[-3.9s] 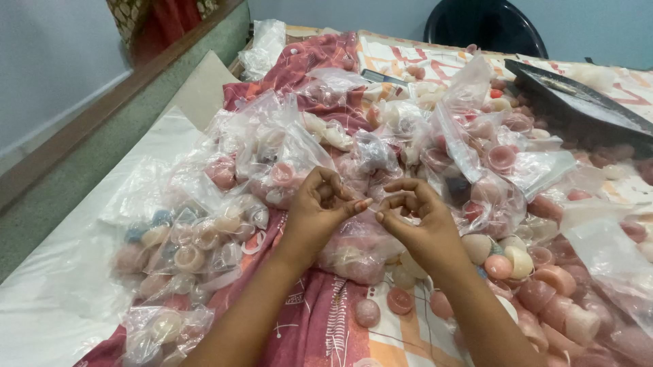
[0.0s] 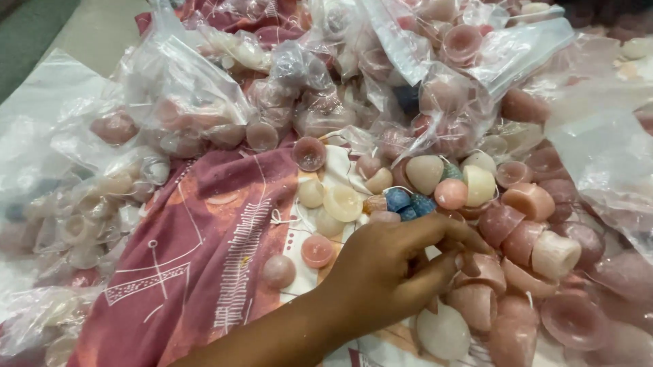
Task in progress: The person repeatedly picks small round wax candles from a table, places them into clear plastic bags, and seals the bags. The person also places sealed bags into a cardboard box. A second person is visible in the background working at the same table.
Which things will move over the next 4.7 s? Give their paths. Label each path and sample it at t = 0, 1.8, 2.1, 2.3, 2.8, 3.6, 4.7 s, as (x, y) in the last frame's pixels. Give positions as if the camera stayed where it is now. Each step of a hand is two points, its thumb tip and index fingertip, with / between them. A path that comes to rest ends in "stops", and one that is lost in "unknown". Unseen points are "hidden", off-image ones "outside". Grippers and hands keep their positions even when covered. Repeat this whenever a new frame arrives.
small clear plastic bag of cream and pink candles: (82, 224) (82, 224) (82, 224) (82, 224) (82, 224) hidden (64, 256)
left hand: (464, 263)/(476, 245) (283, 318)/(316, 296) (272, 323)/(304, 301) (231, 320)/(264, 301) (185, 269)/(206, 254) (5, 206)/outside (4, 234)/(2, 225)

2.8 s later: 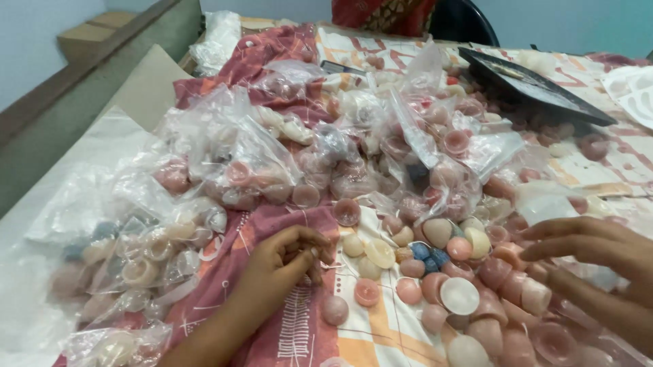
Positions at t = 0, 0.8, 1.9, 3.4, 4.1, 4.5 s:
small clear plastic bag of cream and pink candles: (147, 263) hidden (150, 261) (312, 209) (307, 207) (318, 228)
left hand: (316, 252)/(327, 244) (176, 209)/(155, 196) (135, 235)/(123, 229) (289, 198)/(292, 205) (298, 177)/(276, 198) (327, 198)/(329, 197)
right hand: (531, 268)/(522, 250) (341, 268)/(334, 234) (342, 261)/(338, 231) (334, 195)/(340, 166) (342, 191)/(331, 184) (320, 208)/(319, 210)

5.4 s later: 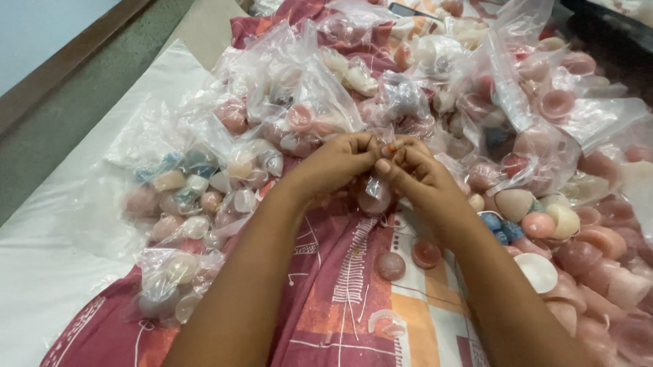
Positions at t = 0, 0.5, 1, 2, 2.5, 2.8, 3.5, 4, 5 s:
small clear plastic bag of cream and pink candles: (375, 186) (377, 177) (382, 190) (384, 200) (380, 201) (375, 191) (368, 177) (375, 177) (400, 162)
coral pink round wax candle: (426, 254) (426, 254) (426, 254) (399, 206) (382, 202) (373, 199) (366, 191) (366, 194) (394, 150)
left hand: (385, 151)/(376, 164) (367, 141)/(348, 151) (392, 163)/(374, 169) (406, 171)/(385, 177) (404, 166)/(381, 173) (399, 157)/(383, 167) (380, 138)/(366, 151) (380, 140)/(372, 155) (385, 141)/(397, 136)
right hand: (384, 169)/(385, 178) (407, 159)/(400, 155) (416, 218)/(419, 212) (417, 197)/(409, 185) (397, 201)/(407, 175) (395, 190)/(402, 169) (442, 141)/(429, 138) (397, 176)/(407, 169) (424, 127)/(437, 143)

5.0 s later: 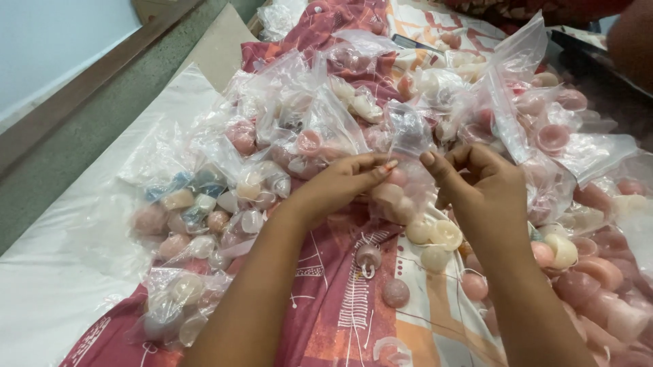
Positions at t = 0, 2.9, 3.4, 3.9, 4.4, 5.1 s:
small clear plastic bag of cream and pink candles: (401, 191) (393, 204) (393, 216) (380, 219) stops
coral pink round wax candle: (395, 178) (380, 195) hidden hidden hidden hidden
left hand: (387, 169)/(397, 164) (385, 163)/(393, 181) (389, 175)/(394, 180) (378, 176)/(378, 185) (372, 172)/(366, 183) (374, 172)/(367, 186)

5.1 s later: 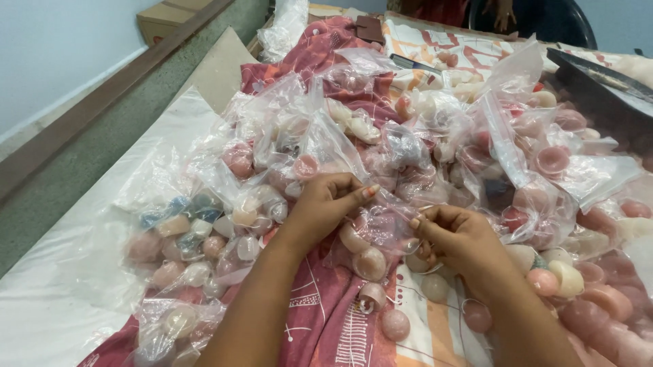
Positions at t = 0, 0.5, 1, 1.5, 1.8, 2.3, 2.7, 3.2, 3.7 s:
left hand: (373, 191)/(367, 204) (381, 195)/(373, 206) (388, 206)/(379, 212) (396, 210)/(384, 214) (394, 208)/(381, 212) (397, 216)/(381, 217) (395, 213)/(382, 214) (391, 212)/(385, 210) (391, 199)/(381, 203)
right hand: (417, 222)/(413, 229) (409, 220)/(406, 226) (406, 224)/(403, 227) (405, 221)/(399, 223) (403, 223)/(399, 227) (406, 226)/(401, 224) (405, 226)/(401, 229) (405, 225)/(402, 228) (411, 222)/(410, 229)

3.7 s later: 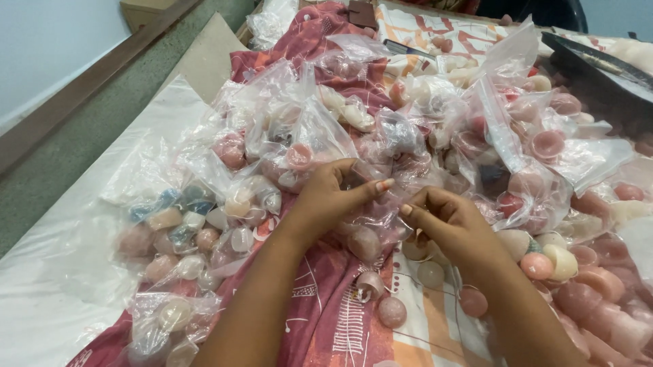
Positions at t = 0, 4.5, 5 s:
left hand: (385, 187)/(375, 191) outside outside

